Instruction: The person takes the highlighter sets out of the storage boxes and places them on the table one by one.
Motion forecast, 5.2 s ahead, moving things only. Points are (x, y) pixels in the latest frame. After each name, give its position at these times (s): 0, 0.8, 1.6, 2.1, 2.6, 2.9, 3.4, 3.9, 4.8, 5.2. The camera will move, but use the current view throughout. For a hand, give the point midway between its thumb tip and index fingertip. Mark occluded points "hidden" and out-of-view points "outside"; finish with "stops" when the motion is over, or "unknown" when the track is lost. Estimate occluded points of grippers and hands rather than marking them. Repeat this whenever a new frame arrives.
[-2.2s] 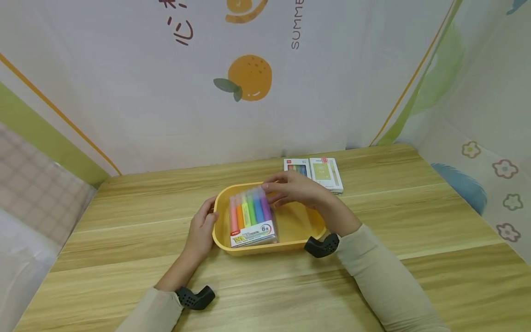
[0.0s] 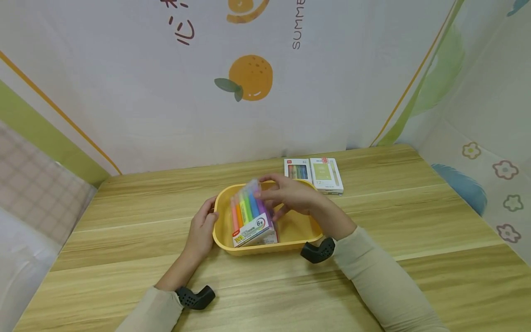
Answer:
neon rainbow highlighter pack: (251, 213) (251, 213) (251, 213) (251, 212) (250, 210) (251, 207) (254, 202) (271, 192) (300, 170) (319, 158)
right hand: (252, 189) (248, 195) (251, 193) (252, 191) (250, 187) (252, 183) (259, 177) (279, 170) (310, 154) (331, 144)

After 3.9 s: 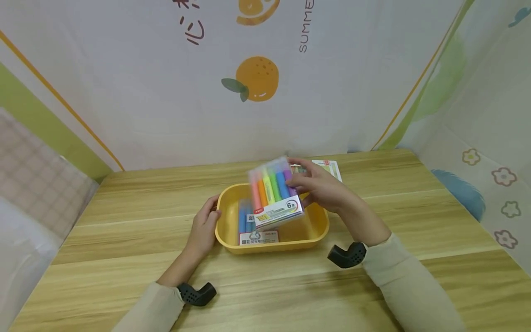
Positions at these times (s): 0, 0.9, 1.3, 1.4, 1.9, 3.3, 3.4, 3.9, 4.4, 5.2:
neon rainbow highlighter pack: (275, 192) (303, 170) (323, 159) (325, 160) (328, 157) (348, 149) (350, 149) (357, 150) (360, 153) (360, 158)
right hand: (282, 171) (314, 156) (334, 146) (335, 147) (338, 145) (359, 136) (361, 136) (367, 137) (370, 140) (371, 146)

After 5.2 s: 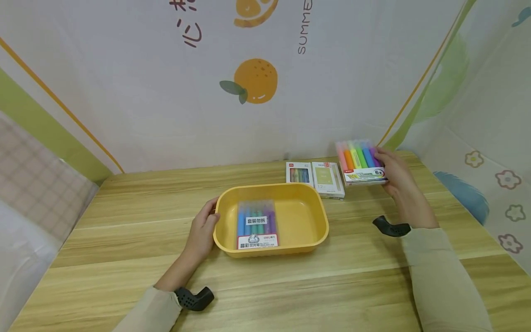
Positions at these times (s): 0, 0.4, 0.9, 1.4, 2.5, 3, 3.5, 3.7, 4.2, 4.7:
neon rainbow highlighter pack: (360, 160) (360, 164) (360, 170) (358, 173) (357, 177) stops
right hand: (371, 148) (371, 151) (371, 157) (370, 160) (365, 165) (365, 167) (365, 169) stops

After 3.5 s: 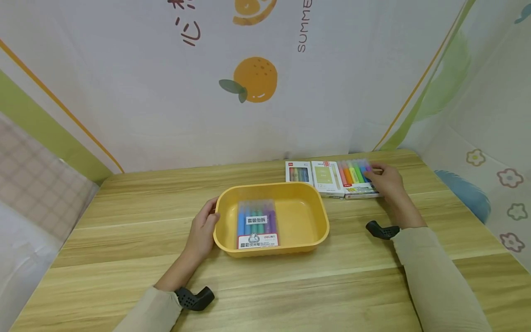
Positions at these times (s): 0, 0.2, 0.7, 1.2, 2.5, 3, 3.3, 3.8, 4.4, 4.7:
right hand: (366, 168) (366, 168) (366, 169) (365, 172) (339, 159) (328, 163) (320, 167) (309, 175) (289, 178) (272, 184)

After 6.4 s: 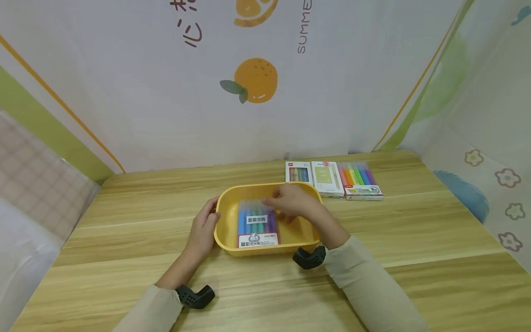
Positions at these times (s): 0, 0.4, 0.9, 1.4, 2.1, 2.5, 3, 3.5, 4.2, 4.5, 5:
blue, green and purple highlighter pack: (257, 223) (256, 224) (254, 223) (253, 223) (252, 221) (251, 220) (247, 217) stops
right hand: (263, 204) (261, 203) (259, 203) (260, 202) (259, 202) (259, 201) (255, 198) (253, 199) (253, 198) stops

